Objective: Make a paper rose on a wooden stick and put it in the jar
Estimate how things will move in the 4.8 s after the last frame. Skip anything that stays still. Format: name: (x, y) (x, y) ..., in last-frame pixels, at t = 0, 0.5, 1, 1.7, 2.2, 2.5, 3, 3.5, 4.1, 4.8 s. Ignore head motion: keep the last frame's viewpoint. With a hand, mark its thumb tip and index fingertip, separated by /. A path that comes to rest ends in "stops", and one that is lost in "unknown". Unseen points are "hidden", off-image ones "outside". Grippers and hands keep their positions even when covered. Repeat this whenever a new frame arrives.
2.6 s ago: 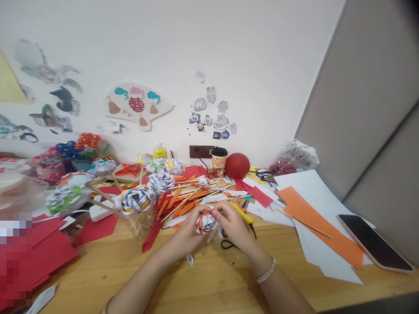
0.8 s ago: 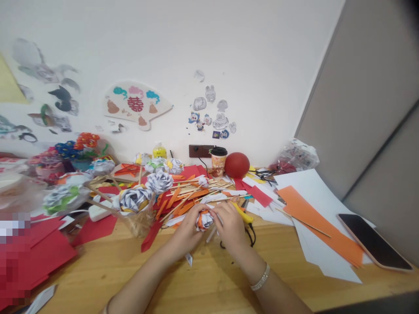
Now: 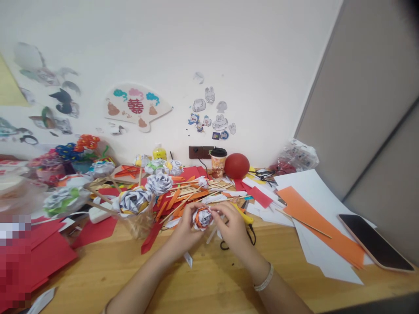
left hand: (204, 226)/(203, 208) (200, 225)/(205, 209) (206, 228)/(205, 211) (209, 232)/(210, 215) (209, 232)/(210, 215) (209, 232)/(209, 214) (209, 230)/(210, 215) (210, 230)/(211, 215) (209, 233)/(211, 216) (206, 229)/(208, 210)

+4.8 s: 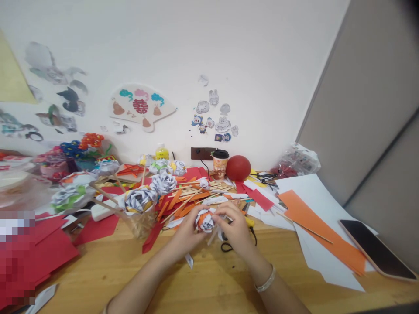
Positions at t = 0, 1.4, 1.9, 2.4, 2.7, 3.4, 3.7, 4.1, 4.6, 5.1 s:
right hand: (215, 216)/(215, 218) (215, 215)/(212, 216) (216, 215)/(212, 215) (217, 215)/(213, 214) (218, 214)/(215, 214) (219, 216)/(214, 215) (218, 212)/(216, 212) (218, 213)/(218, 216) (217, 212)/(217, 217) (222, 206)/(220, 209)

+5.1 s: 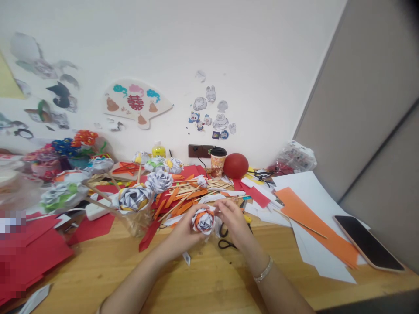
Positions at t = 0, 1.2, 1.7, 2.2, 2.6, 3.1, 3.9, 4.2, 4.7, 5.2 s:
right hand: (219, 204)/(217, 207) (211, 216)/(209, 216) (211, 215)/(209, 216) (210, 217)/(207, 218) (212, 214)/(209, 217) (210, 214)/(211, 213) (211, 216)/(209, 217) (212, 213)/(211, 216) (214, 216)/(210, 215) (214, 215)/(208, 213)

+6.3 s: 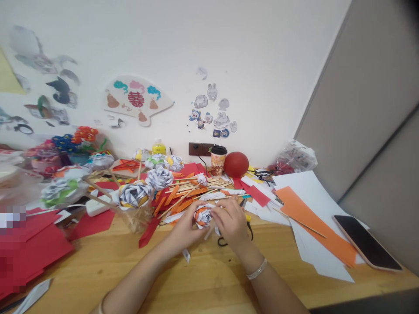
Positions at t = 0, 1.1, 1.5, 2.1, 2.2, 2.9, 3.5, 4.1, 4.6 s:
left hand: (208, 225)/(208, 204) (209, 228)/(209, 206) (211, 224)/(211, 203) (198, 208)/(206, 200) (201, 210)/(207, 202) (198, 207)/(207, 203) (202, 211)/(211, 209) (199, 208)/(208, 203) (200, 209)/(208, 203)
right hand: (215, 211)/(211, 211) (213, 212)/(207, 211) (218, 206)/(212, 204) (218, 208)/(215, 208) (214, 211)/(212, 212) (213, 216)/(209, 219) (207, 223)/(212, 222) (211, 216)/(207, 215) (210, 215)/(208, 216)

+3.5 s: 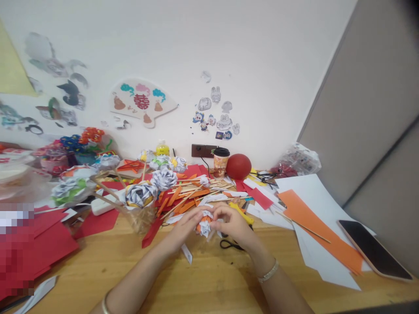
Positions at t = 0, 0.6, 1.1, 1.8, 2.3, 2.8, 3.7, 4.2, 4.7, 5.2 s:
right hand: (210, 225)/(215, 223) (214, 218)/(210, 217) (213, 217)/(211, 217) (213, 216)/(210, 215) (214, 216)/(210, 217) (213, 218)/(208, 219) (213, 215)/(213, 210) (222, 208)/(218, 212) (211, 219)/(210, 221) (212, 218)/(211, 219)

